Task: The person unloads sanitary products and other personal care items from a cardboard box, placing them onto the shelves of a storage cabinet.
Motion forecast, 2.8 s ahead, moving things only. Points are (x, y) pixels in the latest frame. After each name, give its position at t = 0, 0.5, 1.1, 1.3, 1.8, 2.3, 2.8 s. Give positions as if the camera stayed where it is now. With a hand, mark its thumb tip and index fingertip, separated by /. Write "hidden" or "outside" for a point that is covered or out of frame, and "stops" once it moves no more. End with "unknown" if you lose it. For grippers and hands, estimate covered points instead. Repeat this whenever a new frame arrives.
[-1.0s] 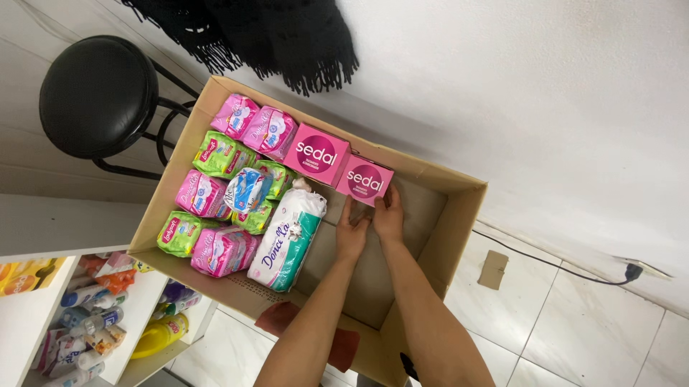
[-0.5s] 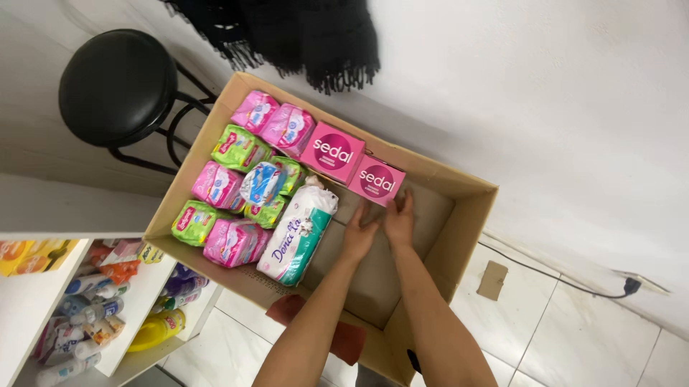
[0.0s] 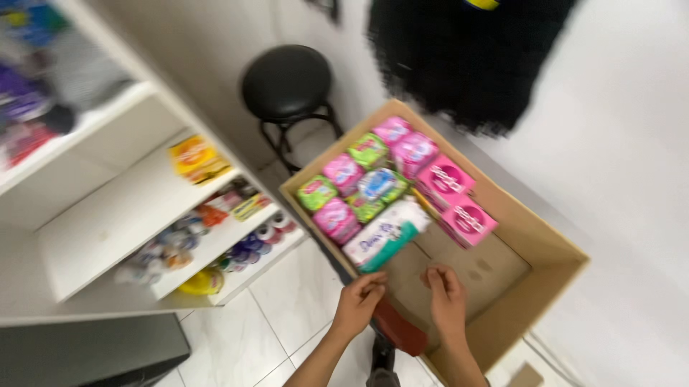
yellow Sedal box: (198, 159) (198, 159) (198, 159) (192, 157) (196, 176) (277, 237) (406, 296)
left hand: (381, 287)/(386, 275) (253, 292)/(248, 274) (200, 190)/(171, 171) (200, 178)/(178, 160) (189, 189)/(170, 177) (260, 252)/(244, 230) (388, 309)/(377, 275)
right hand: (433, 272)/(426, 276) (272, 268)/(272, 260) (214, 183)/(223, 153) (206, 184)/(212, 152) (214, 181)/(221, 159) (301, 245)/(311, 228) (412, 314)/(439, 280)

